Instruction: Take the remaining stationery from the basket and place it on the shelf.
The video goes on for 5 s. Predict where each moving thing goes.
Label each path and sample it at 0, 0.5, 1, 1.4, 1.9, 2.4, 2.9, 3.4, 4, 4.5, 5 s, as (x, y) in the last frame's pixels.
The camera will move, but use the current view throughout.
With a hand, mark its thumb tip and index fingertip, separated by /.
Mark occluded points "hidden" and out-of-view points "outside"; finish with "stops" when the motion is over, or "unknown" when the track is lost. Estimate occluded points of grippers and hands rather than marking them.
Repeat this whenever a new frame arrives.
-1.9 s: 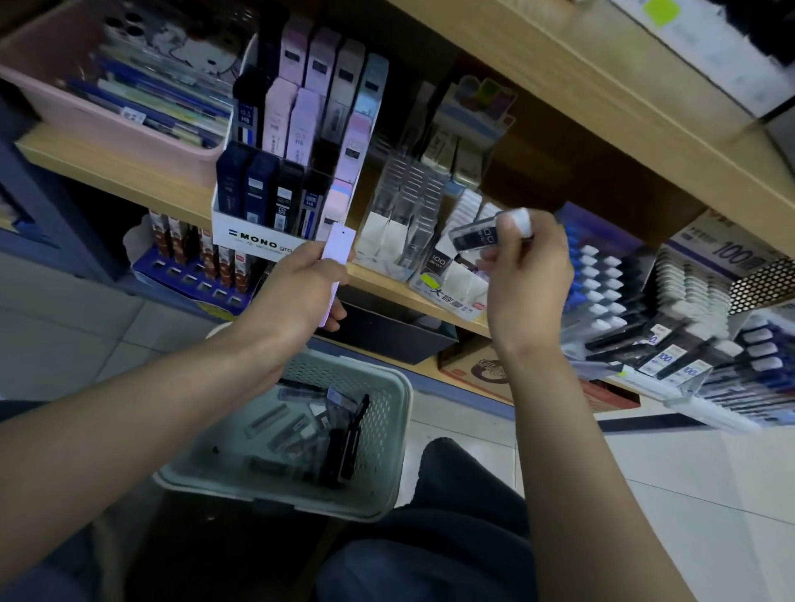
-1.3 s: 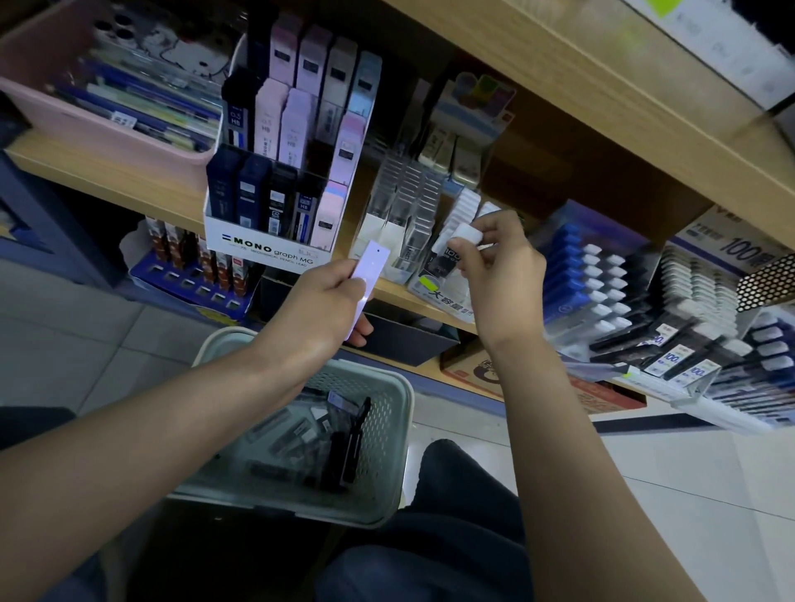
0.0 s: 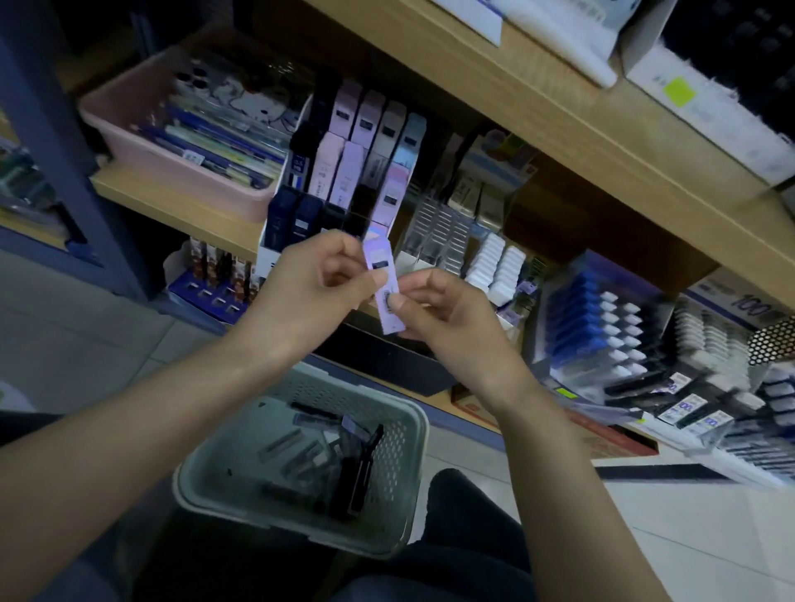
lavender lead case: (384, 284) (393, 205) (354, 242) (364, 211) (362, 183) (336, 169) (326, 174) stops
MONO lead display box: (338, 199) (338, 199) (338, 199) (338, 199) (338, 199) (338, 199) (338, 199) (331, 198) (314, 275) stops
pale green plastic basket: (307, 457) (307, 457) (307, 457) (307, 457) (307, 457) (307, 457) (307, 457) (307, 457) (317, 447) stops
left hand: (388, 271)/(388, 268) (314, 234)/(323, 202) (307, 248)/(326, 220) (304, 250)/(324, 218) (306, 250)/(327, 215) (307, 253)/(326, 216) (307, 252)/(325, 216) (264, 264)/(291, 237) (229, 395)/(229, 374) stops
right hand: (387, 294)/(385, 285) (408, 194)/(409, 190) (356, 225)/(352, 214) (371, 190)/(373, 175) (375, 170)/(375, 157) (335, 154)/(340, 122) (324, 158)/(325, 146) (359, 243)/(346, 225) (343, 461)/(357, 431) (308, 496)/(328, 453) (293, 476)/(304, 458)

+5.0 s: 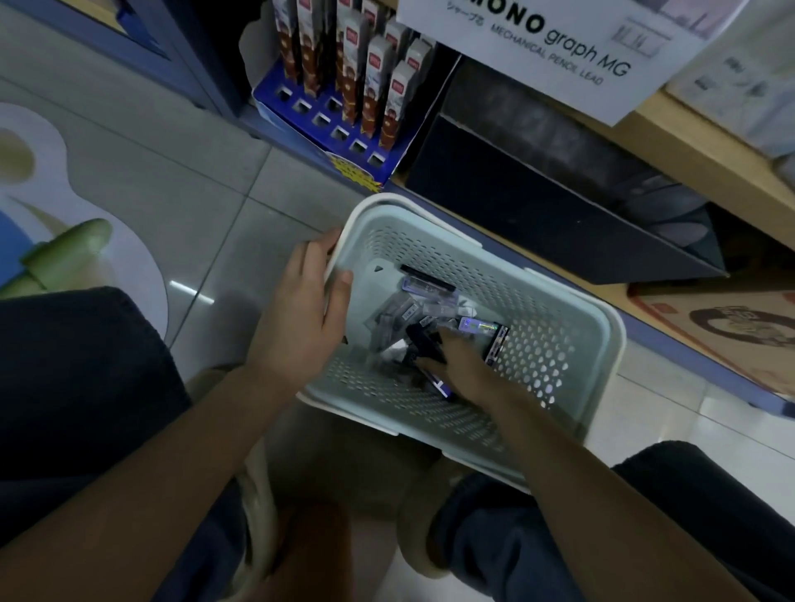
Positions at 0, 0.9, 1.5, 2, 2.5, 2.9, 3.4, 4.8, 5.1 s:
navy blue lead case: (425, 343) (400, 300) (327, 261) (334, 259) (371, 306) (406, 304) (443, 343) (616, 268) (652, 127)
white-capped lead case: hidden hidden hidden hidden (448, 319) (481, 319) (546, 311) outside outside
clear lead case: hidden hidden hidden hidden (429, 312) (453, 295) (528, 274) (751, 297) (793, 204)
clear lead case: hidden hidden hidden hidden hidden hidden (486, 309) (709, 158) (750, 19)
clear lead case: hidden hidden hidden hidden hidden hidden hidden (681, 293) (708, 205)
left hand: (344, 265)/(343, 227) (419, 296)/(423, 296) (341, 253)/(336, 267) (347, 251)/(343, 262) (396, 316)/(383, 320) (438, 308)/(440, 297) (498, 350)/(488, 320) (779, 269)/(751, 241) outside
right hand: (414, 358)/(426, 337) (395, 348)/(413, 259) (409, 373)/(416, 318) (399, 363)/(410, 343) (439, 338)/(448, 321) (459, 331)/(452, 314) (517, 310)/(506, 301) (653, 378)/(702, 327) outside

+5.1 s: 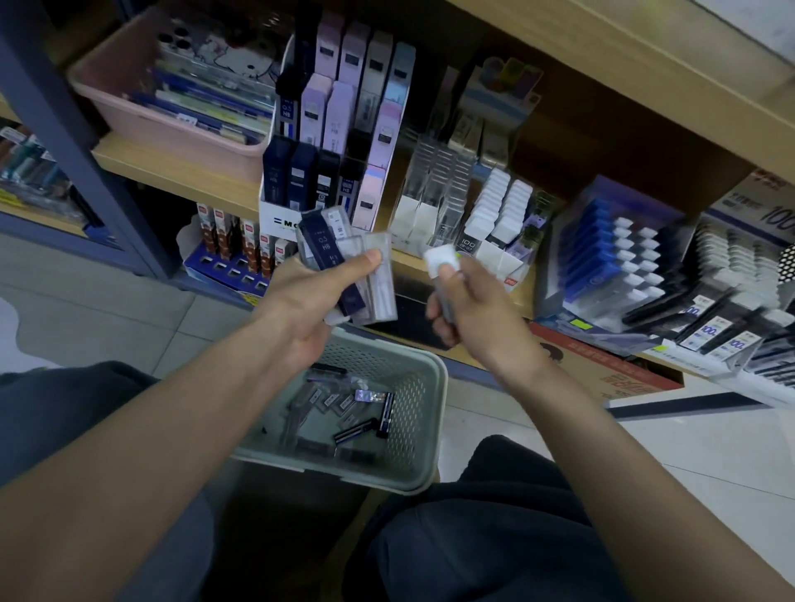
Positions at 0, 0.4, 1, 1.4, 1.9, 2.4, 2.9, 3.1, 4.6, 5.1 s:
navy blue lead case: (330, 262) (349, 251) (373, 252) (375, 252) (375, 257) (367, 258) (366, 257) (375, 266) (314, 216) (315, 224)
white-capped lead case: (445, 278) (504, 216) (476, 231) (481, 210) hidden hidden hidden hidden hidden hidden
clear lead case: (380, 277) (392, 272) (415, 273) (417, 272) (503, 224) (453, 214) hidden hidden hidden hidden
clear lead case: (342, 236) (362, 220) (386, 223) (389, 222) (392, 229) (387, 230) (385, 226) (397, 244) (428, 164) (409, 190)
clear lead case: (358, 281) (371, 273) (395, 277) (397, 276) (390, 281) (383, 285) (378, 285) (382, 297) (334, 242) (346, 247)
black and blue lead case: hidden hidden hidden hidden hidden hidden hidden hidden (312, 173) (325, 186)
left hand: (379, 257)/(373, 251) (397, 249)/(384, 245) (423, 251)/(412, 246) (425, 247)/(417, 234) (418, 255)/(408, 243) (411, 259)/(400, 244) (409, 259)/(400, 245) (417, 276)/(410, 260) (354, 206)/(352, 205) (353, 205)/(363, 209)
right hand: (435, 261)/(427, 272) (502, 206)/(516, 205) (472, 233)/(486, 217) (428, 235)/(420, 224) (518, 210)/(519, 196) (469, 197)/(462, 169) (441, 196)/(437, 195) (388, 225)/(390, 230) (435, 165)/(453, 157) (414, 187)/(413, 180)

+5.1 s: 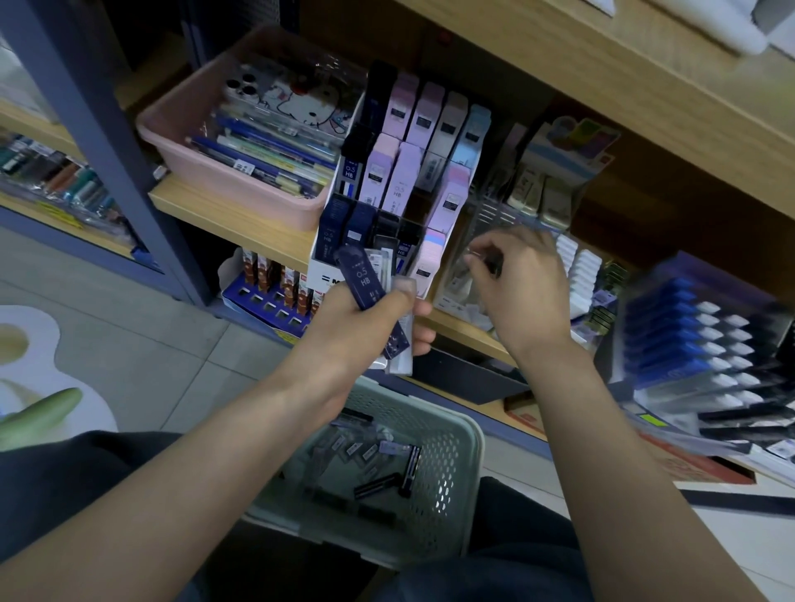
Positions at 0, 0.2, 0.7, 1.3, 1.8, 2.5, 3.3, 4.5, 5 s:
navy blue lead case: (370, 298) (367, 298) (345, 281) (355, 287) (369, 297) (376, 304) (290, 254) (264, 256) (290, 266)
clear lead case: (401, 325) (400, 324) (388, 303) (483, 254) (467, 274) hidden hidden hidden hidden
black and blue lead case: (385, 258) (384, 259) (360, 233) (379, 257) (398, 264) (421, 297) (374, 295) (404, 251) (398, 264)
clear lead case: (373, 267) (372, 265) (354, 255) (364, 266) (383, 275) (395, 284) (309, 236) (284, 248) (310, 257)
left hand: (413, 280)/(423, 286) (412, 289)/(423, 285) (386, 277)/(413, 262) (404, 291)/(412, 272) (406, 300)/(420, 303) (416, 304)/(433, 308) (338, 241)/(356, 233) (310, 248)/(311, 263) (334, 266)/(335, 279)
right hand: (473, 253)/(473, 245) (480, 238)/(479, 231) (375, 299)/(383, 270) (488, 243)/(492, 230) (468, 261)/(469, 245) (428, 269)/(429, 268) (407, 319)/(394, 292) (412, 225)/(408, 207) (396, 250)/(405, 233)

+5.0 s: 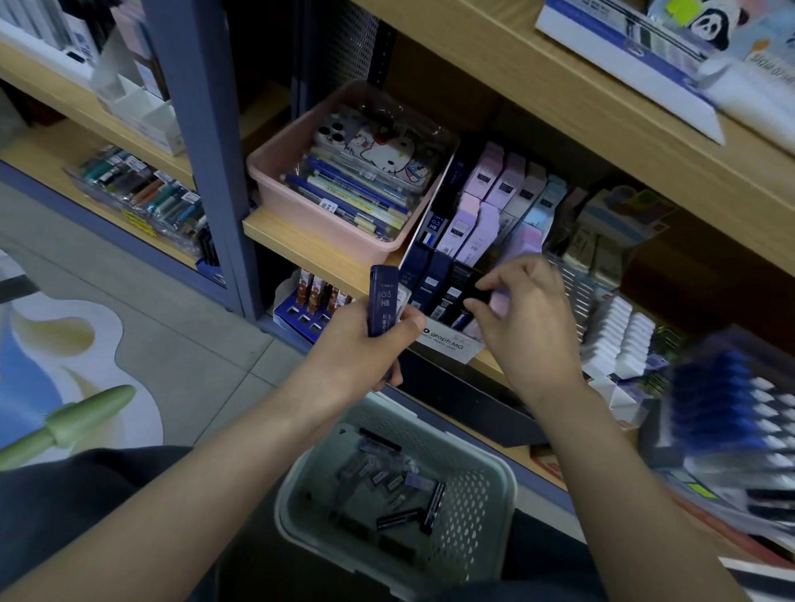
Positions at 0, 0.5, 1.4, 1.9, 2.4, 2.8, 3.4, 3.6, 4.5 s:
navy blue lead case: (383, 308) (406, 327) (432, 315) (474, 326) (486, 341) (476, 340) (463, 350) (477, 359) (432, 302)
clear lead case: (401, 302) (427, 317) (478, 355) (617, 324) (582, 321) (546, 323) hidden hidden hidden
pale grey lead case: hidden hidden hidden hidden hidden hidden (495, 357) (531, 351) (461, 346)
left hand: (421, 311)/(422, 324) (444, 341)/(441, 348) (470, 320)/(467, 333) (513, 333)/(503, 355) (518, 349)/(513, 365) (511, 342)/(505, 364) (493, 364)/(498, 377) (522, 347)/(532, 373) (462, 314)/(482, 279)
right hand: (467, 298)/(477, 283) (427, 290)/(416, 300) (472, 364)/(473, 353) (613, 325)/(613, 323) (601, 309)/(601, 297) (553, 316)/(552, 298) (489, 338)/(485, 336) (529, 328)/(528, 330) (443, 354)/(443, 334)

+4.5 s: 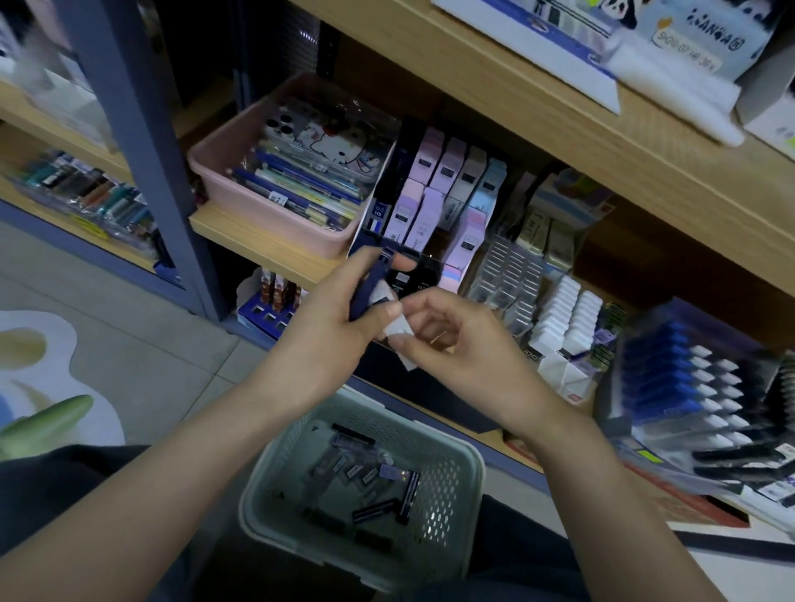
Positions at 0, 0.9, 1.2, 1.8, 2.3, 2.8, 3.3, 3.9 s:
navy blue lead case: (370, 285) (370, 238) (377, 240) (380, 234) (378, 233) (384, 237) (403, 272) (458, 265)
pale grey lead case: (395, 325) (480, 191) (480, 184) (469, 181) (465, 183) (453, 205) stops
left hand: (402, 295)/(417, 259) (384, 224)/(381, 245) (382, 232)/(383, 244) (387, 228)/(391, 241) (385, 225)/(388, 238) (399, 229)/(407, 240) (423, 274)/(419, 249) (365, 297)/(392, 260)
right hand: (386, 337)/(386, 317) (508, 192)/(515, 189) (513, 186)/(510, 172) (500, 176)/(488, 167) (492, 183)/(493, 169) (479, 198)/(482, 178) (436, 259)/(424, 255) (480, 250)/(481, 234)

